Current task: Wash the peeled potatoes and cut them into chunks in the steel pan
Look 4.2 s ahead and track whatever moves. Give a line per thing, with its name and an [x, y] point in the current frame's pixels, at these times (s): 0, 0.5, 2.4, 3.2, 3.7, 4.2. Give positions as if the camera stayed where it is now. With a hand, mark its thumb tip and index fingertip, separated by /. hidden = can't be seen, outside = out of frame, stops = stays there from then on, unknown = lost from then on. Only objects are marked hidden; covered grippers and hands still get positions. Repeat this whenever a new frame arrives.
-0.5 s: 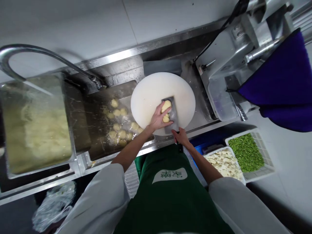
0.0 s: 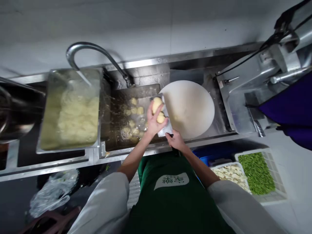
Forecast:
steel cleaver: [164, 124] [99, 118] [206, 124] [198, 119] [198, 121] [198, 122]
oblong peeled potato half: [157, 104] [68, 115] hidden hidden hidden hidden
sliced peeled potato half: [160, 118] [68, 120] hidden hidden hidden hidden
peeled potato: hidden hidden hidden [162, 115] [192, 124] [191, 124]
left hand: [166, 119]/[160, 106] [70, 113]/[65, 113] unknown
right hand: [164, 134]/[164, 135] [114, 135]/[117, 137] [207, 139]/[209, 141] [199, 136]/[200, 132] [204, 137]/[200, 133] [214, 139]/[209, 136]

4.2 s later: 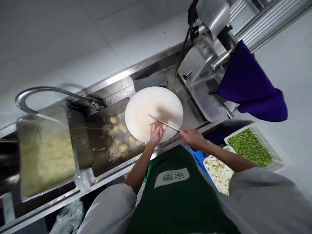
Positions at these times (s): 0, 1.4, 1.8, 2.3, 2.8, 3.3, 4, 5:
steel cleaver: [165, 124] [163, 110] [170, 114] [166, 120] [169, 113] [166, 124] [160, 119] [158, 120]
peeled potato: [161, 127] [160, 119] [160, 119] [160, 119] [160, 119] [156, 123] [152, 122] [151, 123]
peeled potato half: hidden [167, 110] [154, 100] stops
left hand: [161, 127]/[162, 126] [169, 113]/[170, 109] [141, 90]/[140, 88] [158, 104]/[159, 105] [128, 120]/[130, 118] [158, 127]/[156, 118] [152, 127]/[153, 127] [154, 124]/[157, 124]
right hand: [183, 135]/[180, 132] [173, 119]/[172, 113] [183, 125]/[185, 125] [177, 125]/[180, 125] [181, 123]/[185, 124] [176, 135]/[178, 136] [172, 130]/[175, 132] [169, 131]/[172, 132]

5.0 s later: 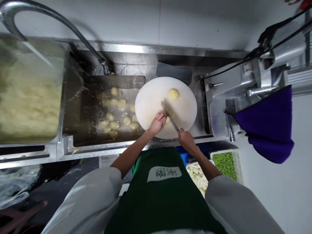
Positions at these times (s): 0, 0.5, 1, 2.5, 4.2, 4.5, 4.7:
steel cleaver: [171, 117] [168, 117] [166, 114] [163, 115] [166, 122] [173, 121] [167, 122]
peeled potato: [165, 118] [165, 119] [165, 118] [166, 117] [169, 115] [175, 112] [174, 112]
peeled potato half: [174, 94] [174, 94] [174, 94] [174, 94] [164, 90] [153, 116] [156, 118]
left hand: [167, 119]/[168, 120] [166, 120]/[169, 118] [164, 121]/[168, 118] [161, 122]/[164, 120] [163, 95]/[165, 94] [151, 117]/[155, 112] [155, 121]/[156, 120]
right hand: [179, 132]/[180, 133] [177, 132]/[178, 133] [175, 131]/[176, 132] [170, 131]/[172, 131] [175, 137]/[176, 138] [181, 136]/[182, 137] [177, 138]/[178, 139]

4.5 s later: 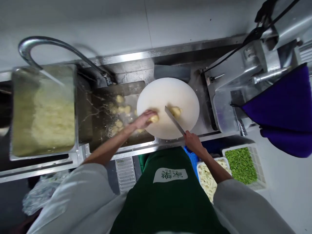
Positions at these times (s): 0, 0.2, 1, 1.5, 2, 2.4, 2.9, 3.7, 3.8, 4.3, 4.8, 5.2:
steel cleaver: [175, 121] [168, 123] [171, 120] [171, 122] [169, 123] [169, 122] [166, 120] [161, 118] [161, 118] [158, 117] [154, 117] [153, 118]
peeled potato half: [154, 118] [157, 120] [155, 120] [161, 123] stops
left hand: [152, 119]/[156, 115] [156, 123]/[158, 122] [149, 119]/[153, 117] [160, 127]/[161, 121] [159, 125]/[159, 124] [161, 124]/[163, 124] [161, 124]/[165, 123] [160, 125]/[164, 123] [160, 125]/[164, 123] [159, 126]/[162, 124] [158, 127]/[161, 126] [157, 128]/[160, 127]
right hand: [184, 136]/[186, 137] [180, 138]/[182, 139] [181, 135]/[183, 136] [180, 136]/[182, 137] [179, 137]/[181, 138] [177, 136]/[179, 137] [174, 135]/[176, 136] [171, 133]/[172, 134] [170, 133]/[172, 134] [168, 134]/[168, 133] [167, 134]/[165, 133] [166, 135]/[165, 134]

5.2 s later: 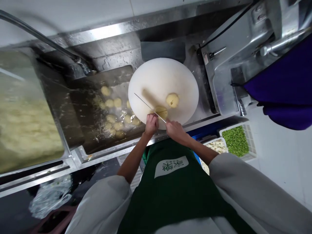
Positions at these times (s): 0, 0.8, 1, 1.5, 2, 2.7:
steel cleaver: [151, 109] [152, 109] [152, 110] [185, 93] [198, 104] [181, 104]
peeled potato half: [160, 114] [161, 113] [160, 113] [163, 112] [165, 110] [177, 109]
left hand: [157, 119]/[160, 117] [157, 121]/[160, 118] [157, 121]/[160, 118] [164, 119]/[165, 110] [167, 117]/[166, 108] [182, 112]/[177, 99]
right hand: [167, 125]/[166, 124] [166, 125]/[166, 125] [165, 126]/[165, 126] [189, 113]/[190, 116] [197, 116]/[204, 119] [183, 118]/[190, 121]

